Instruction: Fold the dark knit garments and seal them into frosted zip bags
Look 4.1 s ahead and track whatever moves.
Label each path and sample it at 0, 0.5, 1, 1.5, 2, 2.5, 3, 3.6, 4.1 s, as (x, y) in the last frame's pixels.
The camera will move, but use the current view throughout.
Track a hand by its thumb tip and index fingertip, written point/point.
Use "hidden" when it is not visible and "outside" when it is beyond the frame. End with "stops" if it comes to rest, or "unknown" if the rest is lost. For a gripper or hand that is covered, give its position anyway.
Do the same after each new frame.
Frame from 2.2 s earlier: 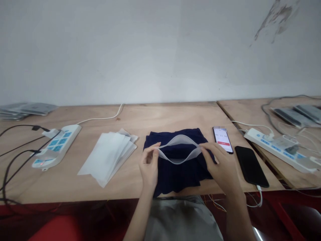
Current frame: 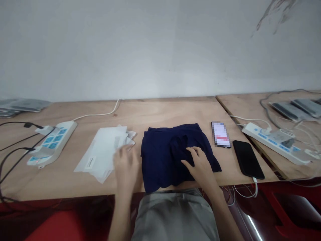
navy knit garment: (183, 153) (193, 151) (193, 152) (191, 153) (178, 157) (171, 155) (176, 153) (183, 151) (177, 154)
left hand: (136, 151)/(135, 147) (195, 164)/(181, 144) (188, 162)/(188, 156) (187, 163)/(187, 155) (151, 153)/(148, 148) (143, 153)/(138, 144) (144, 137)/(145, 135) (128, 113)/(129, 113) (163, 146)/(163, 137)
right hand: (184, 158)/(185, 149) (206, 148)/(205, 148) (205, 160)/(197, 152) (216, 149)/(214, 147) (164, 176)/(152, 166) (201, 149)/(195, 141) (210, 133)/(208, 131) (243, 110)/(242, 109) (194, 137)/(193, 132)

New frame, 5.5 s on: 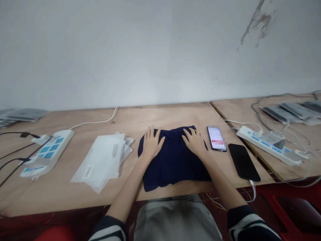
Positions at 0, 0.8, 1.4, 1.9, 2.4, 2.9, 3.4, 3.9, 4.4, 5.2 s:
navy knit garment: (174, 154) (174, 156) (174, 155) (175, 151) (172, 158) (174, 159) (175, 157) (165, 156) (164, 160) (167, 163)
left hand: (163, 138)/(158, 129) (151, 133)/(154, 131) (149, 127)/(149, 127) (146, 132)/(147, 130) (142, 172)/(144, 170) (164, 158)/(164, 147) (166, 155)/(165, 146) (192, 160)/(185, 148) (163, 153)/(156, 144) (181, 152)/(169, 158)
right hand: (184, 136)/(185, 131) (194, 131)/(192, 129) (195, 127)/(194, 127) (200, 129)/(197, 127) (208, 169)/(205, 164) (193, 153)/(189, 146) (197, 145)/(197, 143) (186, 142)/(183, 147) (184, 158)/(182, 158) (174, 164)/(173, 164)

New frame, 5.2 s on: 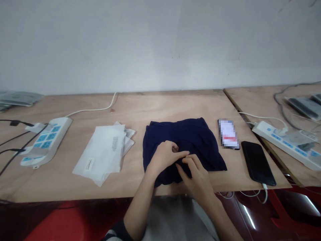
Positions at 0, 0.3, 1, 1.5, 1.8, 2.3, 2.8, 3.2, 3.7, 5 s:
frosted zip bag: (101, 151) (101, 151) (101, 151) (101, 151) (101, 154) (111, 145) (166, 140) (165, 140) (168, 141) (171, 143)
navy knit garment: (172, 163) (173, 158) (169, 156) (166, 156) (166, 157) (169, 157) (203, 178) (188, 161) (188, 164) (182, 154)
left hand: (188, 151)/(175, 157) (166, 146)/(158, 152) (158, 151)/(161, 140) (142, 153)/(141, 144) (119, 154)/(113, 151) (115, 156)/(115, 151) (167, 154)/(171, 144) (167, 158)/(172, 141) (165, 166)/(177, 142) (170, 164)/(183, 142)
right hand: (180, 164)/(179, 164) (179, 172)/(176, 162) (169, 158)/(169, 160) (161, 153)/(166, 153) (166, 154)/(172, 146) (173, 154)/(174, 144) (209, 170)/(206, 158) (194, 158)/(192, 147) (188, 161)/(181, 154) (180, 153)/(186, 138)

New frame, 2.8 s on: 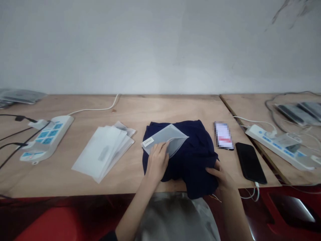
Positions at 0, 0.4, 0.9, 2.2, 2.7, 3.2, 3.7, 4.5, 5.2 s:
frosted zip bag: (165, 139) (165, 139) (167, 139) (169, 141) (169, 141) (169, 142) (170, 149) (170, 149) (171, 152)
navy knit garment: (199, 175) (186, 159) (186, 162) (180, 153) (177, 152) (174, 151) (172, 151) (172, 149) (173, 152)
left hand: (165, 153)/(170, 143) (166, 156)/(171, 140) (163, 164)/(175, 140) (169, 161)/(181, 140) (168, 160)/(184, 141) (165, 156)/(179, 140) (151, 163)/(148, 169) (158, 168)/(156, 177) (160, 171)/(157, 183)
right hand: (204, 167)/(202, 157) (191, 155)/(190, 146) (185, 159)/(179, 153) (178, 151)/(184, 138) (176, 165)/(168, 156) unknown

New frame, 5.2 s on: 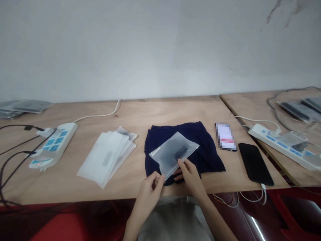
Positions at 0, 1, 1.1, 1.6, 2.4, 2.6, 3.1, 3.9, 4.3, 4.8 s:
frosted zip bag: (174, 155) (170, 108) stops
navy knit garment: (175, 155) (171, 108) stops
navy knit garment: hidden (175, 155) (175, 155) (179, 154) (181, 152) (182, 164) (185, 162) (170, 173) (168, 171) (169, 169)
left hand: (163, 174)/(160, 187) (139, 170)/(141, 175) (139, 165)/(140, 168) (153, 131)/(157, 129) (145, 163)/(145, 163) (149, 189)/(151, 187) (184, 167)/(186, 161) (163, 160)/(161, 153) (152, 165)/(151, 159) (165, 170)/(167, 165)
right hand: (178, 158)/(176, 162) (177, 123)/(175, 124) (186, 129)/(185, 130) (200, 129)/(196, 128) (221, 151)/(220, 150) (222, 169)/(221, 168) (214, 152)/(210, 146) (198, 169)/(193, 166) (183, 165)/(185, 164) (175, 165)/(180, 164)

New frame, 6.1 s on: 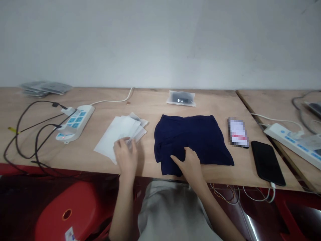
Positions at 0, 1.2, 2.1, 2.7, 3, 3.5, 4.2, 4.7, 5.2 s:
navy knit garment: (175, 159) (181, 160) (193, 165) (193, 163) (192, 159) (189, 148) (190, 149) (187, 145) (184, 143)
frosted zip bag: (116, 137) (120, 130) (181, 135) (182, 139) (181, 140) (187, 139) (190, 141) (186, 140) (187, 143)
left hand: (135, 140)/(131, 139) (124, 137)/(123, 132) (175, 154)/(185, 140) (176, 160)/(189, 148) (176, 164)/(189, 144) (179, 158)/(190, 137) (180, 158)/(193, 142) (179, 155)/(194, 138) (178, 155)/(186, 148)
right hand: (174, 154)/(182, 149) (181, 154)/(184, 143) (193, 158)/(188, 144) (193, 154)/(188, 146) (193, 149)/(190, 145) (190, 151)/(188, 139) (195, 155)/(187, 145) (186, 151)/(180, 144) (186, 158)/(180, 153)

